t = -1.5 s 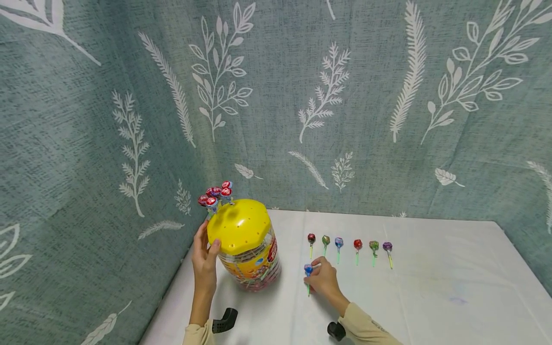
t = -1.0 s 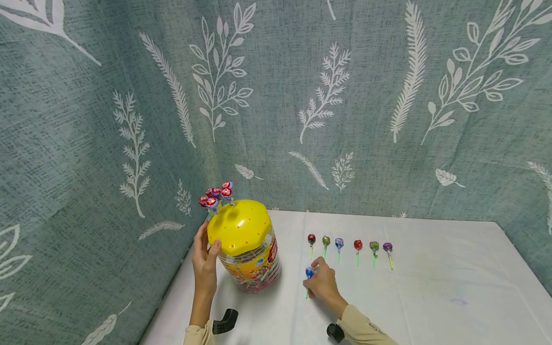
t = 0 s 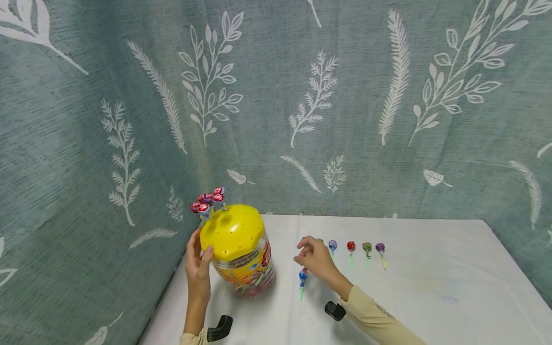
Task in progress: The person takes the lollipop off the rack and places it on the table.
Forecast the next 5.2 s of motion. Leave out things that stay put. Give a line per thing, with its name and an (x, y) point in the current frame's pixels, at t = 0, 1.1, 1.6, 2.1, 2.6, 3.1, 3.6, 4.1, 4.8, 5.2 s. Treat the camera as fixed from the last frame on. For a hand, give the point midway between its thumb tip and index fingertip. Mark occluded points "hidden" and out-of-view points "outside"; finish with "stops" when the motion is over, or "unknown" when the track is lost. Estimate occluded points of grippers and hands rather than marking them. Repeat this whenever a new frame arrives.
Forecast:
blue lollipop with yellow stick: (218, 199) (218, 199) (218, 199) (219, 195) (232, 196) (260, 201) (280, 215) (290, 230) (304, 247) (311, 257)
right hand: (289, 253) (244, 211) (218, 200) (214, 196) (228, 196) (254, 204) (273, 217) (282, 233) (296, 249) (302, 258)

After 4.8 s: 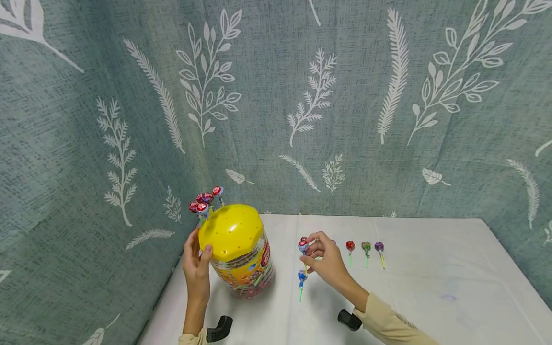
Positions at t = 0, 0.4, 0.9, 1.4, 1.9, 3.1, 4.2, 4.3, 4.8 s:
blue lollipop with yellow stick: (304, 247) (311, 257) (316, 268) (316, 275) (316, 277) (317, 282) stops
right hand: (295, 249) (301, 258) (307, 267) (307, 275) (307, 276) (299, 256) (259, 209) (253, 206) (230, 196)

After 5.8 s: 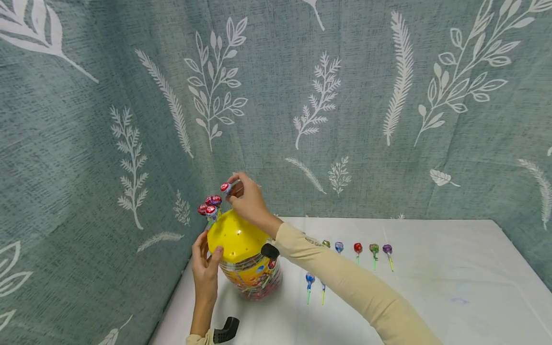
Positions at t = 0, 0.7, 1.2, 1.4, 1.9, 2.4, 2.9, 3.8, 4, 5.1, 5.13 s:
blue lollipop with yellow stick: (226, 189) (248, 188) (267, 198) (274, 203) (291, 219) (305, 230) (320, 244) (339, 270) (340, 275) (340, 284) (340, 284)
right hand: (221, 190) (242, 191) (261, 200) (267, 206) (284, 220) (297, 231) (311, 244) (331, 270) (332, 275) (333, 284) (332, 284)

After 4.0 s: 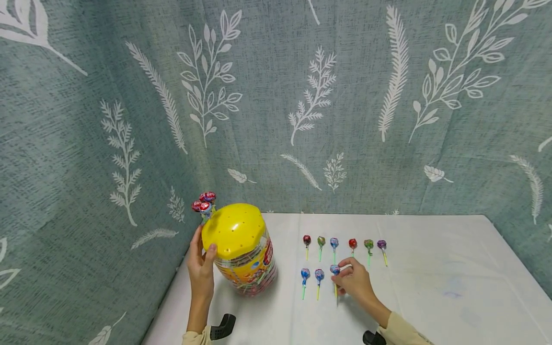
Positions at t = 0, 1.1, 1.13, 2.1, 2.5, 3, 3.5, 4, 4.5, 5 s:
blue lollipop with yellow stick: (335, 271) (334, 279) stops
right hand: (327, 271) (328, 280) (327, 279) (309, 245) (298, 225) (283, 215) (267, 206) (253, 198) (228, 194) (203, 200)

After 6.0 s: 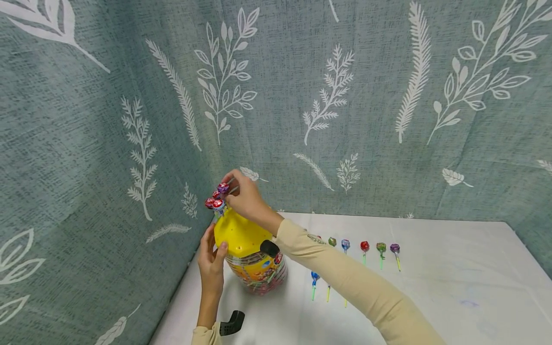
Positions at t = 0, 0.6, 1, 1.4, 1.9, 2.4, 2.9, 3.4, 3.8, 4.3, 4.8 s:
purple lollipop: (223, 189) (243, 186) (267, 192) (288, 204) (306, 216) (323, 232) (340, 250) (356, 265) (365, 280) (366, 283) (366, 285)
right hand: (217, 190) (236, 188) (259, 195) (280, 206) (297, 217) (313, 233) (329, 250) (345, 264) (355, 280) (357, 282) (355, 276)

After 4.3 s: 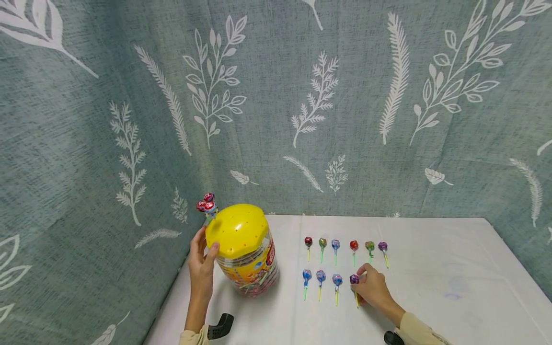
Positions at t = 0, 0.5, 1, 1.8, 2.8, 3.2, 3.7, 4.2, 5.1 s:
blue lollipop with red top: (210, 208) (210, 208) (210, 208) (210, 208) (206, 211) (208, 211) (218, 201) (258, 204) (316, 235)
right hand: (346, 280) (344, 274) (316, 252) (275, 223) (205, 212) (205, 210) (215, 201) (253, 206) (308, 238)

